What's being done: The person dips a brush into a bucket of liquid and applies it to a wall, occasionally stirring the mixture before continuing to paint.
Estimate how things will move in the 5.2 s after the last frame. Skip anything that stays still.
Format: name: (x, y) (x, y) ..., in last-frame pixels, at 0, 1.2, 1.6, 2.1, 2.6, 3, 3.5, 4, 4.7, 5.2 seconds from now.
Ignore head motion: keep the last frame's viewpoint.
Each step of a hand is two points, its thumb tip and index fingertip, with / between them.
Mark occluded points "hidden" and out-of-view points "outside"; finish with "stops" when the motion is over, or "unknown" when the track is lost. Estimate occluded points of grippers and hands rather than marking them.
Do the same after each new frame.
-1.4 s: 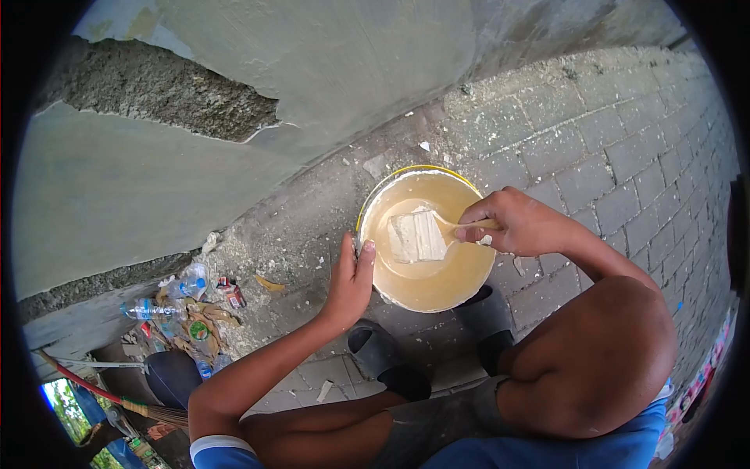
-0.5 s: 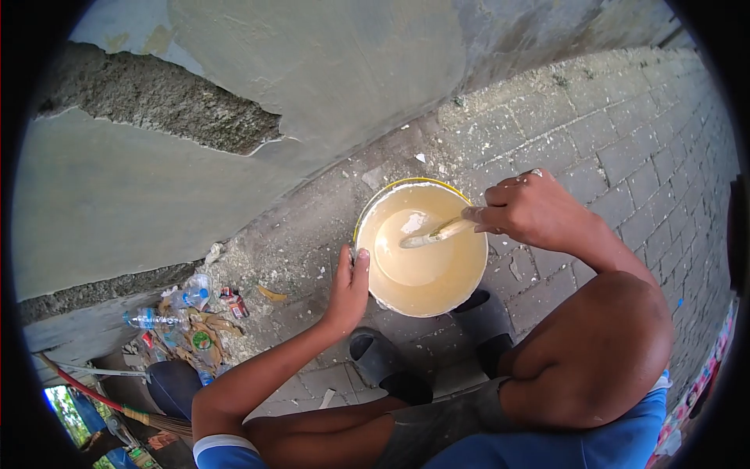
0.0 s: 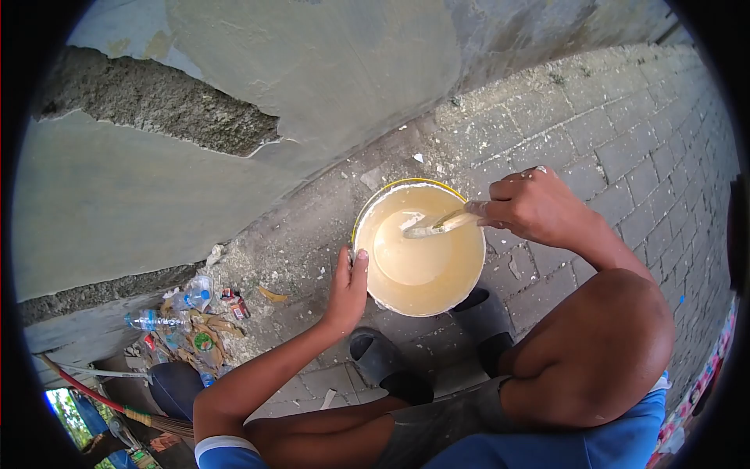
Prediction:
wooden-handled paintbrush: (445, 224) (467, 196) (460, 217) (460, 217) (482, 155) (485, 108) (496, 79) (487, 83) (495, 96) (490, 92)
right hand: (496, 221)/(486, 213) (497, 196)/(494, 197) (502, 217)/(499, 204) (506, 219)/(494, 203) (508, 167)/(493, 170) (501, 127)/(495, 127) (513, 106)/(504, 103) (501, 106)/(493, 100) (506, 116)/(499, 115) (500, 113)/(491, 113)

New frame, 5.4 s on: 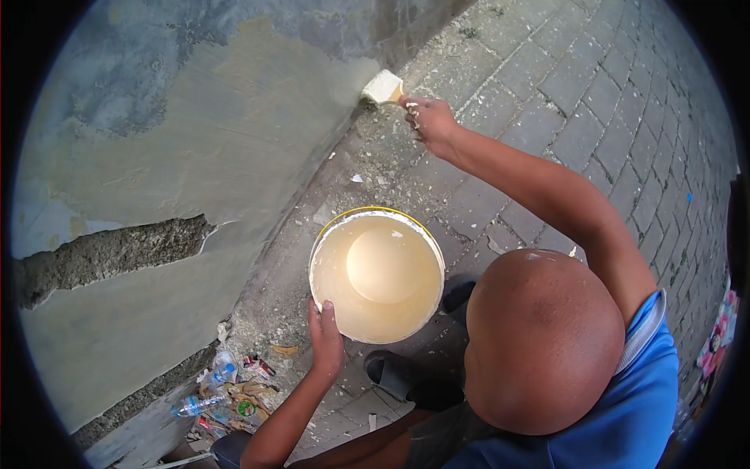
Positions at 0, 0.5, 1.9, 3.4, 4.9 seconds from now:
wooden-handled paintbrush: (390, 90) (389, 103) (361, 90) (319, 9) (350, 89)
right hand: (399, 101)/(396, 104) (404, 110)/(396, 110) (376, 103)/(371, 104) (362, 28)/(345, 38) (373, 105)/(364, 108)

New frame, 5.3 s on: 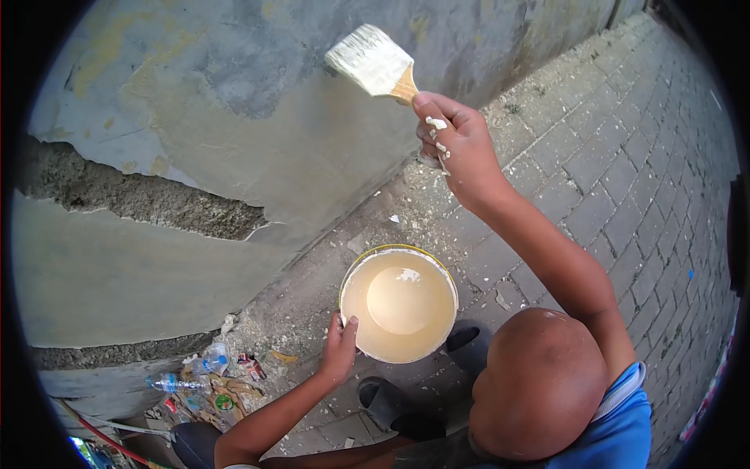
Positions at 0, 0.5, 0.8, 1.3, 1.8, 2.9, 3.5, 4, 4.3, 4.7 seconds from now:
wooden-handled paintbrush: (389, 74) (351, 63) (376, 103) outside (392, 103) (443, 124) (436, 168) (415, 77) (432, 158) (395, 128)
left hand: (353, 318)/(355, 311) (355, 316)/(356, 310) (358, 310)/(359, 305) (357, 303)/(360, 294) stops
right hand: (418, 102)/(403, 107) (378, 83)/(365, 91) (406, 122)/(398, 136) outside/(353, 23) (401, 99)/(401, 115) (450, 127)/(448, 135) (449, 179)/(447, 186) (439, 92)/(428, 95) (446, 173)/(440, 177) (410, 144)/(402, 149)

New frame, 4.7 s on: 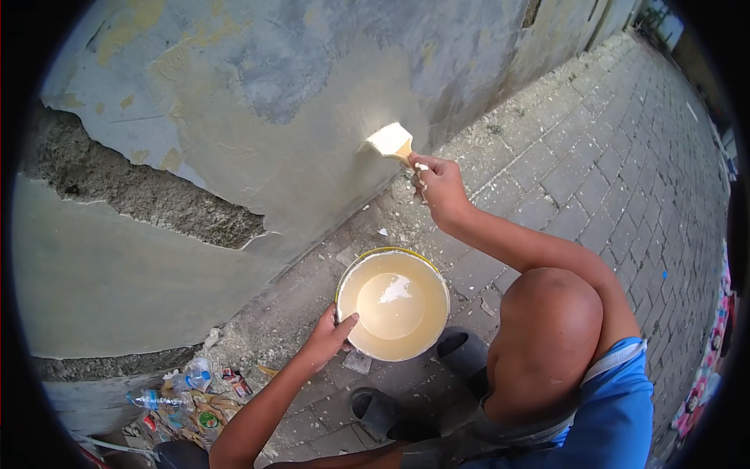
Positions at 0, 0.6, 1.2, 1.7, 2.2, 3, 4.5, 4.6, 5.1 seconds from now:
wooden-handled paintbrush: (397, 144) (457, 145) (441, 147) (469, 84) (433, 158) (428, 159) (428, 153) (436, 131) (435, 166)
right hand: (411, 160)/(402, 164) (463, 160)/(457, 164) (448, 155)/(448, 162) (482, 104)/(472, 104) (443, 166)/(442, 171) (436, 167)/(438, 173) (437, 163)/(432, 167) (448, 142)/(440, 146) (450, 174)/(446, 178)

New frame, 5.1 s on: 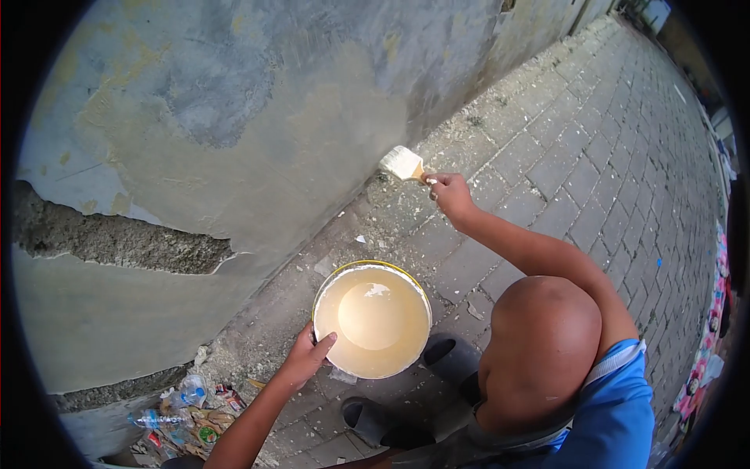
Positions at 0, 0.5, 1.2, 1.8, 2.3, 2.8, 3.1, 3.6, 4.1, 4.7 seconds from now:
wooden-handled paintbrush: (410, 168) (412, 73) (409, 104) (433, 147) (404, 167) (424, 127) (419, 135) (433, 92) (418, 94) (418, 172)
right hand: (427, 175)/(422, 179) (436, 107)/(420, 114) (425, 124)/(416, 126) (447, 164)/(442, 163) (419, 176)/(416, 176) (444, 149)/(433, 148) (438, 150)/(429, 149) (456, 122)/(445, 114) (438, 111)/(427, 117) (429, 179)/(429, 195)

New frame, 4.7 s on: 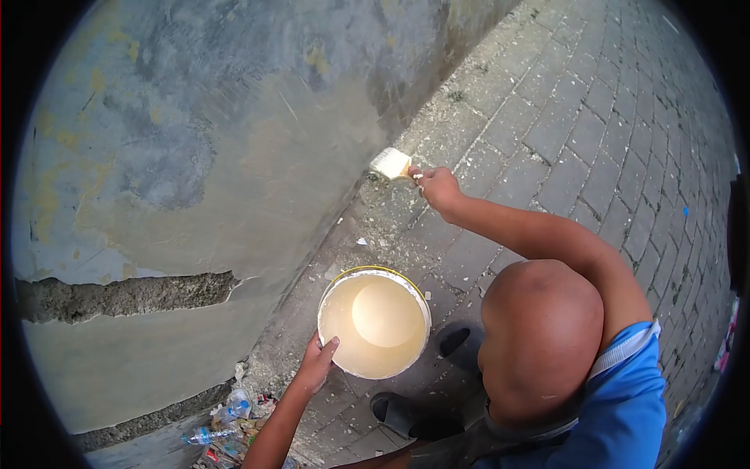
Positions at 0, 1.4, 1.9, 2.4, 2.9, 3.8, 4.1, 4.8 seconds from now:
wooden-handled paintbrush: (398, 166) (403, 144) (385, 57) (393, 143) (409, 131) (424, 138) (398, 124) (392, 130)
right hand: (409, 172)/(415, 187) (415, 146)/(421, 163) (415, 77)/(404, 79) (404, 145)/(409, 161) (426, 138)/(426, 150) (437, 143)/(443, 154) (412, 127)/(415, 141) (411, 142)/(411, 148)

